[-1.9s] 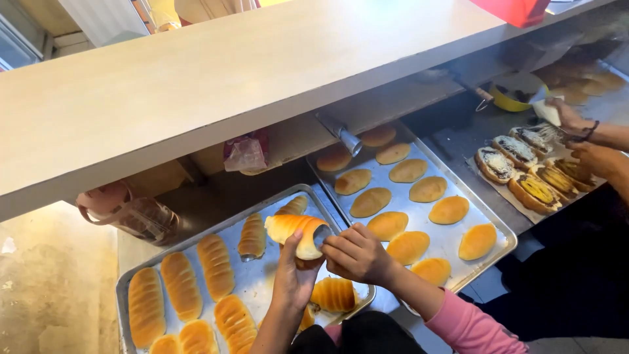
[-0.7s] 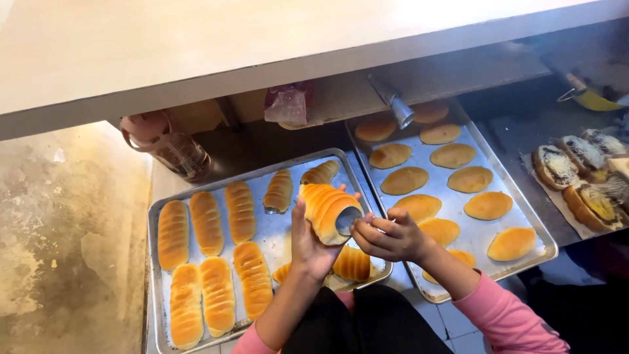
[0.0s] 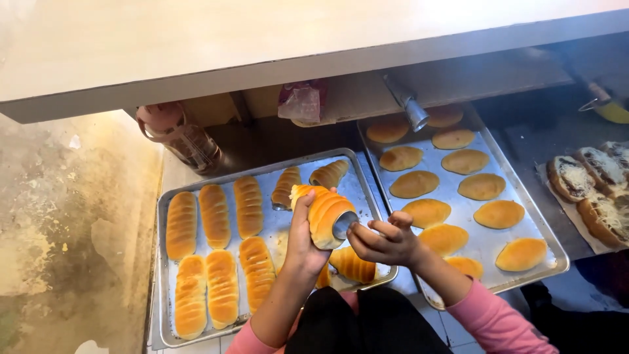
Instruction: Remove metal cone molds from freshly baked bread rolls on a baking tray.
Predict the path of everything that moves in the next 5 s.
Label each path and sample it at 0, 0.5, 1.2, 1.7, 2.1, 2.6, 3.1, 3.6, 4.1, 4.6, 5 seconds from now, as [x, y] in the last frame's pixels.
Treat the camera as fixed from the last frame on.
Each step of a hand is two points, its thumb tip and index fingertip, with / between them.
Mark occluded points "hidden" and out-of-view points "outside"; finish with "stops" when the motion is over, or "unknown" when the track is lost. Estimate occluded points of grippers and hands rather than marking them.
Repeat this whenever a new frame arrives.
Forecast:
spiral horn bread roll: [324, 214] [305, 218] [319, 235] [313, 240] [320, 250] [335, 276] [351, 255] [361, 247] [365, 245] [368, 244] [377, 239]
metal cone mold: [345, 225] [350, 228] [359, 239] [367, 240] [376, 247] [372, 251] [368, 245] [378, 235] [381, 230] [386, 223] [394, 216]
left hand: [306, 193]/[326, 186] [302, 215]/[271, 175] [336, 256]/[304, 201] [291, 262]/[289, 212] [285, 268]/[296, 227] [291, 324]/[312, 263] [355, 285]/[374, 230] [369, 277]/[379, 222] [374, 275]/[380, 219] [371, 278]/[372, 247] [376, 275]/[376, 252]
right hand: [357, 229]/[349, 232] [351, 249]/[349, 236] [366, 232]/[364, 242] [366, 249]/[364, 251] [377, 255]/[373, 257] [378, 257]/[380, 264] [370, 258]/[379, 260] [380, 251]/[391, 252] [385, 245]/[395, 245] [393, 233]/[405, 234] [399, 219]/[408, 231]

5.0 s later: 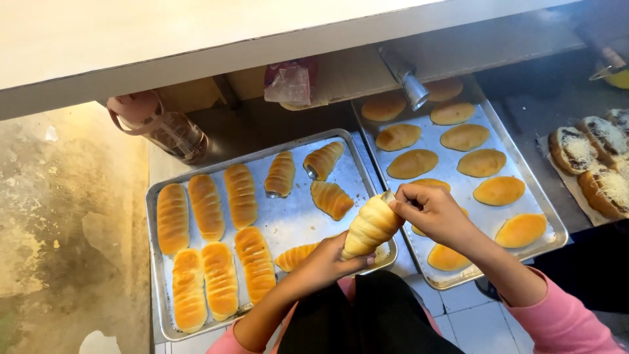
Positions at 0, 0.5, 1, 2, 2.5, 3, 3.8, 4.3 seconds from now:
spiral horn bread roll: [372, 226] [377, 222] [360, 224] [351, 245] [282, 227] [285, 222] stops
spiral horn bread roll: [280, 173] [280, 173] [280, 173] [280, 173] [280, 173] [287, 175] [329, 178] outside
metal cone mold: [389, 200] [395, 193] [368, 220] [384, 189] [444, 134] [413, 103] [408, 108] [408, 108]
metal cone mold: [275, 195] [275, 195] [275, 195] [275, 195] [275, 195] hidden hidden outside
left hand: [372, 263]/[371, 239] [372, 256]/[370, 238] [372, 260]/[377, 201] [347, 241]/[364, 220] [293, 205]/[293, 210] [296, 195]/[281, 187] [311, 170]/[317, 166] [546, 351]/[570, 349]
right hand: [395, 205]/[404, 216] [400, 196]/[406, 212] [378, 248]/[386, 242] [403, 190]/[414, 190] [459, 145]/[455, 156] [414, 114]/[412, 117] [445, 262]/[443, 260] outside

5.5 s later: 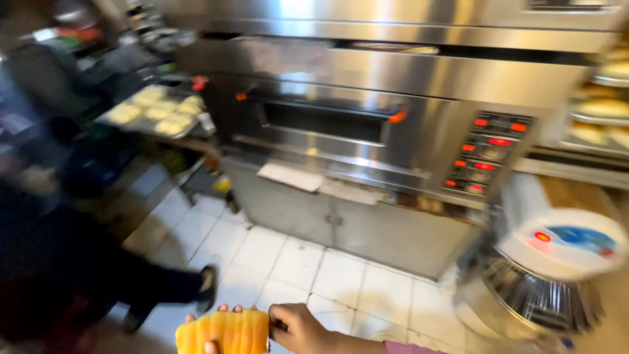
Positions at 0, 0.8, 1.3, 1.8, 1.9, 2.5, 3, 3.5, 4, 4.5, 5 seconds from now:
spiral horn bread roll: [224, 333] outside outside outside outside outside outside outside outside outside outside
metal cone mold: [268, 332] outside outside outside outside outside outside outside outside outside outside
left hand: [210, 344]/[190, 317] outside outside outside outside outside outside outside outside outside outside
right hand: [270, 331]/[275, 327] outside outside outside outside outside outside outside outside outside outside

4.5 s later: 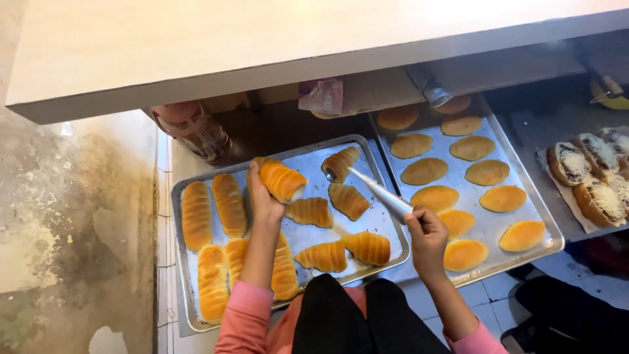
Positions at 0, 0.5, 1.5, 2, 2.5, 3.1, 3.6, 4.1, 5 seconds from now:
spiral horn bread roll: [280, 180] [296, 184] [292, 175] stops
spiral horn bread roll: [340, 163] [340, 163] [335, 159] [344, 160] [314, 194] [312, 211] [315, 214] [310, 222] [296, 215]
metal cone mold: [385, 196] [449, 126] [442, 83] [438, 79] stops
metal cone mold: [328, 174] [328, 174] [326, 164] [335, 173] [334, 196] [339, 216] [348, 213] [333, 223] [324, 213]
left hand: [252, 166]/[263, 159] [280, 171]/[283, 172] [322, 172]/[319, 158] [350, 175]/[335, 165] [304, 188]/[318, 188] [298, 203]/[313, 194] [319, 217]/[321, 200] [286, 200]/[313, 201] [259, 199]/[271, 199]
right hand: [403, 217]/[406, 226] [455, 145]/[454, 155] [428, 99]/[438, 97] [385, 196]/[385, 194] [341, 216]/[333, 203] [346, 239]/[337, 226] [350, 233]/[348, 225] [347, 243]/[334, 229] [332, 232]/[331, 226]

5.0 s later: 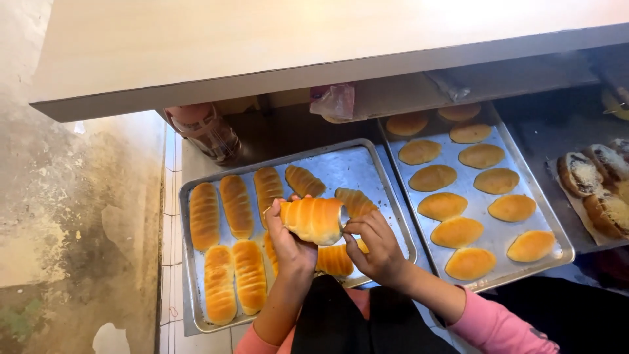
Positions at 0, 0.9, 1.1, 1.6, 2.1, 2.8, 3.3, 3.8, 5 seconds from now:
spiral horn bread roll: [310, 219] [306, 223] [306, 225] [316, 226] [324, 226] [326, 223] [296, 204] [305, 196] [360, 177]
metal cone mold: [343, 218] [346, 224] [348, 225] [355, 226] [356, 228] [364, 225] [432, 155] [468, 103] [458, 94]
left hand: [273, 203]/[285, 203] [267, 210]/[281, 204] [272, 212]/[284, 202] [272, 208]/[288, 207] [268, 212]/[284, 212] [271, 204]/[284, 207] [260, 195]/[278, 193] [274, 189]/[286, 183] [276, 201]/[266, 180]
right hand: [346, 237]/[346, 231] [344, 238]/[345, 236] [348, 235]/[347, 233] [352, 239]/[355, 236] [355, 239]/[359, 237] [370, 238]/[374, 237] [451, 183]/[453, 186] [479, 121]/[480, 124] [398, 231]/[402, 219]

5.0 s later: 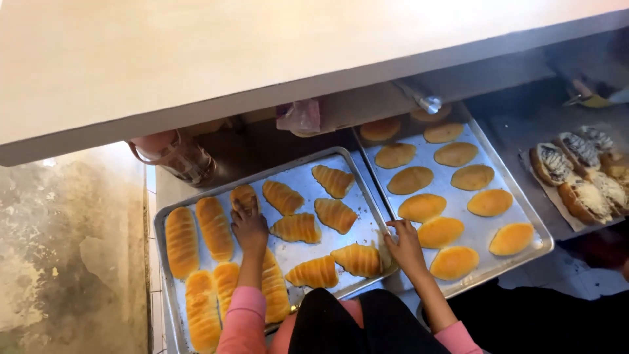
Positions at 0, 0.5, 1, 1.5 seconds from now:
metal baking tray of ridged rolls: [272, 252] [276, 246] [280, 239] [289, 239]
left hand: [263, 216]/[251, 197] [266, 211]/[247, 190] [179, 309]/[157, 307] [182, 301]/[177, 296]
right hand: [387, 236]/[390, 224] [389, 244]/[395, 231] [392, 224]/[394, 217] [399, 245]/[405, 236]

